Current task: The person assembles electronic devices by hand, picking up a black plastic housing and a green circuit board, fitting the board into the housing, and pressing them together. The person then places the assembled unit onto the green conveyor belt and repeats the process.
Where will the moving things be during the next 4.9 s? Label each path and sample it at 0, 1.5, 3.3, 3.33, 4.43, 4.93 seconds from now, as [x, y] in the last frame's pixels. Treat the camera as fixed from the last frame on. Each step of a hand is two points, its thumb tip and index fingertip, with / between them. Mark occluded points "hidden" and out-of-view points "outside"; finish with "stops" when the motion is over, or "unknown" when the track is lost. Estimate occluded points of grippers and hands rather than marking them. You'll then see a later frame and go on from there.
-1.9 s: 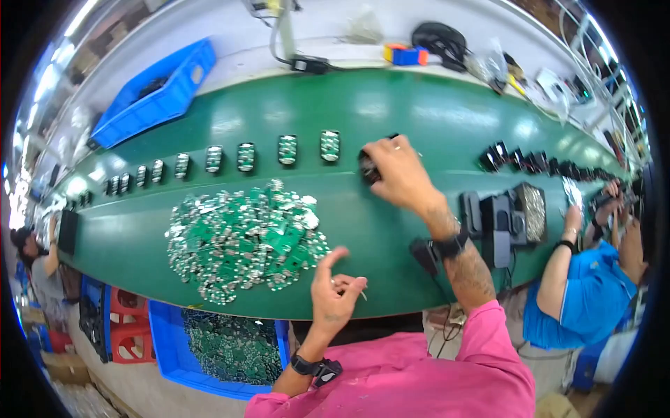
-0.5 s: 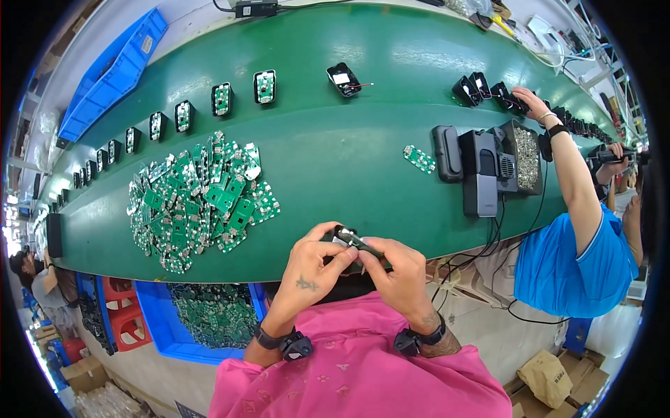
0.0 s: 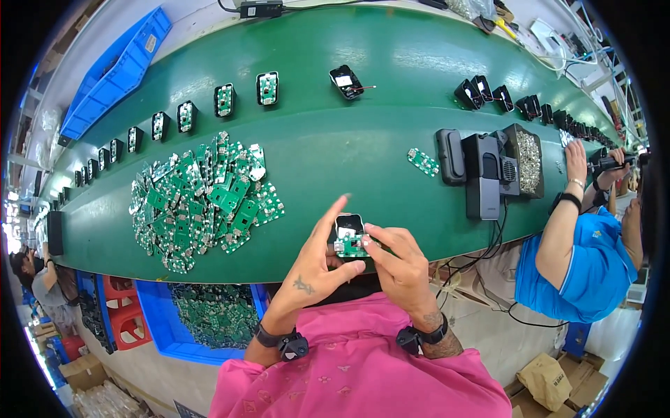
black plastic housing: [349, 232] [348, 216] [341, 224] [341, 224] [329, 224] [329, 222]
green circuit board: [351, 245] [352, 229] [345, 246] [345, 246] [331, 228] [330, 223]
left hand: [362, 260]/[354, 213] [341, 231]/[324, 193] [338, 240]/[337, 206] [337, 239]/[337, 206] [320, 220]/[319, 202] [322, 219]/[321, 204]
right hand: [375, 255]/[365, 240] [357, 243]/[362, 245] [356, 237]/[364, 250] [354, 240]/[362, 251] [339, 223]/[340, 203] [335, 222]/[331, 197]

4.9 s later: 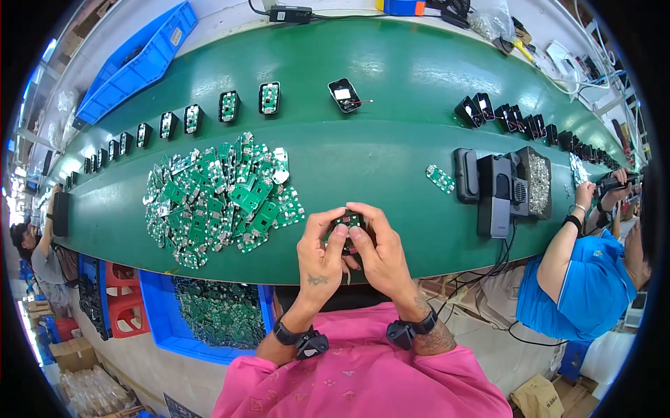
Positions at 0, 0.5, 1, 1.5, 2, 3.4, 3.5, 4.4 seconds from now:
black plastic housing: [349, 230] [389, 111] [371, 87] stops
black plastic housing: [344, 95] [344, 95] [337, 95] [339, 231] [337, 226] [363, 233] [362, 230] [369, 249]
green circuit board: [349, 232] [389, 110] [377, 99] [365, 88] stops
green circuit board: [440, 179] [440, 179] [440, 179] [440, 179] [393, 267] [360, 252] [361, 250] [362, 257]
left hand: [342, 227]/[342, 213] [329, 216]/[315, 196] [340, 224]/[338, 211] [354, 243]/[341, 205] [361, 244]/[356, 224] [365, 247]/[358, 206] [363, 245]/[356, 207] [368, 261]/[371, 226]
right hand: [354, 231]/[352, 206] [391, 113]/[393, 96] [354, 100]/[332, 70] [371, 240]/[381, 189] [403, 285]/[399, 271] [383, 256]/[378, 251] [384, 256]/[377, 247] [373, 254]/[373, 241]

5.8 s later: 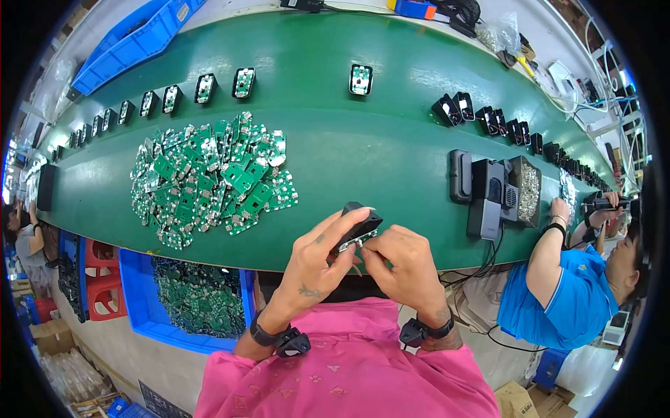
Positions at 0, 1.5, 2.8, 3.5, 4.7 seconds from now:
black plastic housing: [359, 225] [373, 230] [352, 231] [347, 227] [259, 76]
green circuit board: [357, 240] [371, 258] [350, 236] [347, 229] [258, 76]
left hand: [349, 245]/[361, 209] [368, 245]/[369, 211] [346, 232]/[342, 206] [338, 225]/[340, 203] [277, 240]/[224, 190]
right hand: [370, 251]/[372, 252] [374, 252]/[382, 263] [362, 232]/[370, 237] [354, 226]/[353, 204] [248, 207]/[245, 149]

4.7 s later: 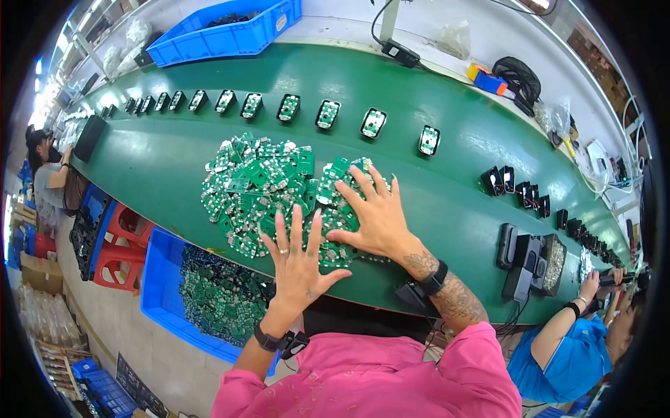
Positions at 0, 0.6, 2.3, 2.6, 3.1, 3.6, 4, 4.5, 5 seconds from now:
black plastic housing: [492, 182] [492, 182] [492, 182] [492, 182] [493, 177] [459, 228] [449, 254] [442, 254] [449, 256]
green circuit board: hidden hidden hidden [503, 231] [495, 286] [474, 274] [451, 268] [438, 269] [432, 268]
bunch of green circuit boards: [345, 204] [454, 249] [458, 249] [469, 242] stops
left hand: [351, 274]/[318, 217] [440, 294]/[448, 229] [430, 292]/[440, 240] [458, 250]/[451, 202] [487, 186]/[475, 156] [435, 243]/[438, 236] [432, 268]/[433, 267] [422, 271]/[428, 267] [431, 276]/[433, 242]
right hand: [332, 238]/[342, 185] [445, 265]/[466, 226] [462, 226]/[467, 221] [508, 239]/[505, 237] [504, 286]/[505, 271] [484, 271]/[478, 271] [463, 272]/[456, 258] [446, 274]/[443, 263] [439, 276]/[445, 262]

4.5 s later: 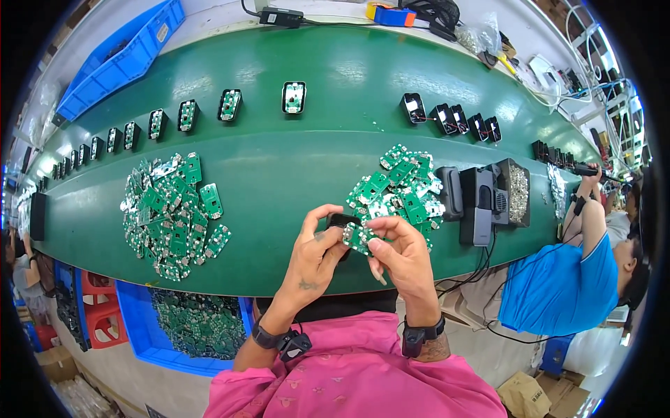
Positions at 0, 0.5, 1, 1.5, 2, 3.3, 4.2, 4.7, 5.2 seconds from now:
black plastic housing: [341, 229] [349, 229] [360, 234] [345, 218] [350, 219] [338, 223] [336, 223] [328, 227] [322, 224]
green circuit board: [359, 238] [353, 238] [356, 242] [350, 231] [351, 237] [344, 237] [342, 234] [329, 231] [323, 226]
left hand: [343, 244]/[348, 239] [352, 249]/[346, 208] [357, 248]/[351, 212] [346, 234]/[325, 195] [346, 240]/[335, 199] [340, 249]/[333, 207] [324, 243]/[328, 204] [320, 222]/[324, 204] [309, 218]/[313, 200]
right hand: [371, 242]/[365, 229] [365, 245]/[367, 228] [357, 244]/[354, 234] [358, 247]/[361, 246] [362, 247]/[365, 246] [355, 236]/[354, 242] [346, 231]/[355, 244] [334, 228]/[332, 194] [323, 225]/[320, 195]

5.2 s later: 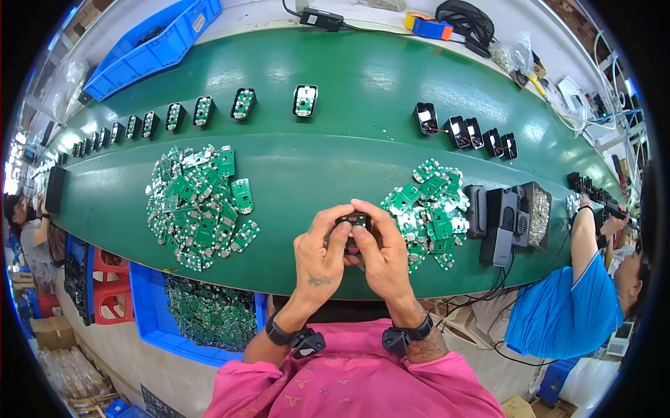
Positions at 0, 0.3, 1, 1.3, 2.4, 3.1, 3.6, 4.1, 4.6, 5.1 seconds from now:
black plastic housing: [354, 230] [305, 169] [258, 101] stops
black plastic housing: [426, 118] [426, 118] [426, 118] [426, 118] [337, 224] [354, 233] [361, 238] [360, 236] [357, 238] [350, 239]
green circuit board: [354, 232] [306, 169] [258, 101] stops
green circuit board: hidden hidden hidden hidden [372, 279] [363, 255] [363, 248] [367, 245] [360, 252] [356, 249]
left hand: [343, 223]/[348, 206] [295, 158]/[302, 146] [271, 83]/[260, 67] [414, 137]/[404, 91] [344, 247]/[348, 246] [366, 270]/[346, 209] [363, 260]/[359, 222] [362, 258]/[357, 223] [351, 260]/[355, 229] [345, 261]/[356, 232]
right hand: [355, 231]/[354, 202] [343, 224]/[350, 190] [362, 283]/[363, 270] [357, 293]/[360, 286] [392, 275]/[387, 270] [382, 250]/[379, 250] [380, 246]/[382, 235] [377, 256]/[378, 249] [371, 262]/[374, 261] [362, 259]/[366, 258]

